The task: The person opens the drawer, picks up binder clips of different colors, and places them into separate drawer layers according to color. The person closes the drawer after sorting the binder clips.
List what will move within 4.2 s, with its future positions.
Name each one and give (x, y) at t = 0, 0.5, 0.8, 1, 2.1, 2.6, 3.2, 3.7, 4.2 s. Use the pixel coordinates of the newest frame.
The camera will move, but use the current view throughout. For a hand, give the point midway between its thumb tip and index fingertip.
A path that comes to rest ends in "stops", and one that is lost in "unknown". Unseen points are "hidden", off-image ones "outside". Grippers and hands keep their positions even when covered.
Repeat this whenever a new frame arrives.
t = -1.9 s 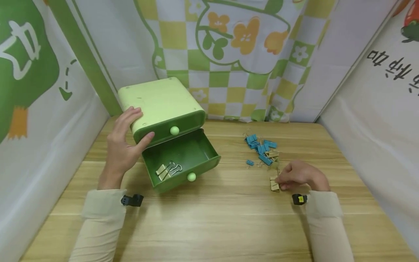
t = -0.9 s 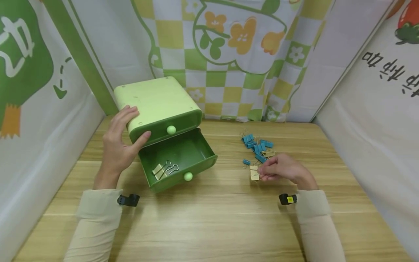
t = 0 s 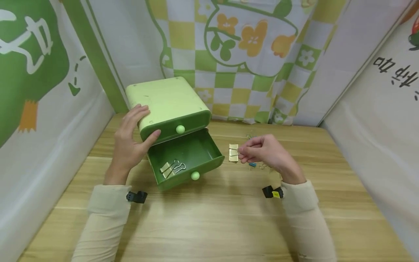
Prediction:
yellow binder clip: (234, 153) (209, 145) (197, 152) (189, 159) (181, 167) stops
yellow binder clip: (276, 156) (276, 156) (276, 156) (276, 156) (276, 156) (276, 156) (276, 156) (270, 154) (274, 147)
right hand: (232, 151) (209, 144) (196, 148) (187, 153) (219, 145) (262, 144) (273, 152) (269, 151) (273, 146)

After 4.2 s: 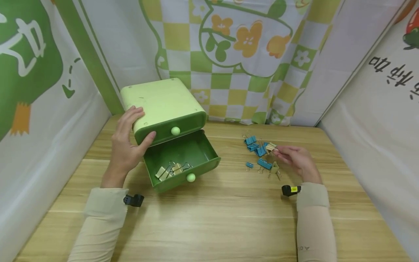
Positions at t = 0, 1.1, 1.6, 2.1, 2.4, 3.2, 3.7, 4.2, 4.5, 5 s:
yellow binder clip: (270, 148) (229, 150) (200, 144) (182, 153) (171, 157) stops
right hand: (270, 147) (231, 147) (201, 142) (181, 148) (170, 152) (197, 140) (227, 144) (256, 158) (261, 169) (264, 176)

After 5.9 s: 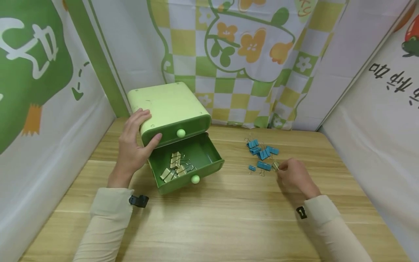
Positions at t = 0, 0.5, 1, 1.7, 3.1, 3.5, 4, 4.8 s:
yellow binder clip: (276, 167) (273, 165) (269, 153) (239, 150) (191, 160) stops
right hand: (270, 171) (271, 162) (270, 151) (242, 145) (198, 150) (199, 167) (199, 194) (187, 178)

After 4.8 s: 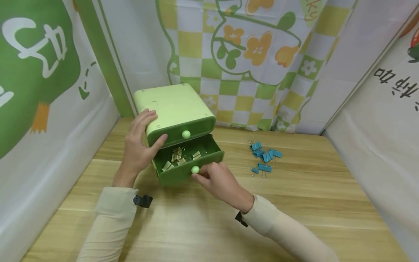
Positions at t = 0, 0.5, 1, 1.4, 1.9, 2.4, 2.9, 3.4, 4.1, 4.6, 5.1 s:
green middle drawer: (189, 160) (187, 154) (184, 149) (181, 148) (185, 148) stops
green bottom drawer: hidden (181, 167) (181, 167) (181, 167) (181, 165) (182, 165) (185, 168) (191, 173) stops
left hand: (157, 126) (157, 126) (157, 126) (157, 126) (157, 132) (158, 133) (158, 134) (163, 133) (156, 126) stops
right hand: (191, 179) (186, 166) (183, 160) (182, 158) (182, 167) (184, 168) (188, 175) (198, 185) (223, 174) (248, 172) (248, 171)

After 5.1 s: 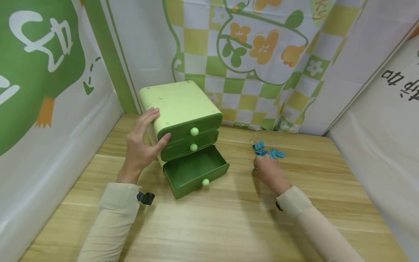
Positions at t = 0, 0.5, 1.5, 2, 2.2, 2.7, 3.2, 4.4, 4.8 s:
small blue binder clip: hidden (252, 169) (221, 155) (197, 162) (191, 170) (184, 180) stops
right hand: (251, 171) (246, 165) (219, 152) (196, 159) (190, 166) (182, 175) (184, 174) (231, 157) (248, 156)

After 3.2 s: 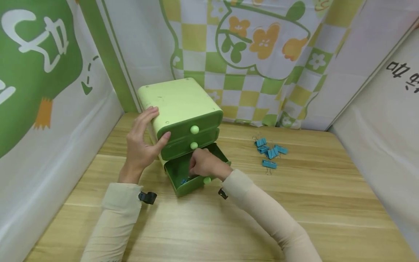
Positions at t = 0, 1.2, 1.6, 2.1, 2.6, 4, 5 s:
large blue binder clip: (269, 164) (269, 164) (269, 164) (269, 164) (265, 164) (227, 158) (195, 167)
right hand: (185, 173) (232, 155) (250, 154) (266, 162) (261, 161) (231, 151) (194, 159)

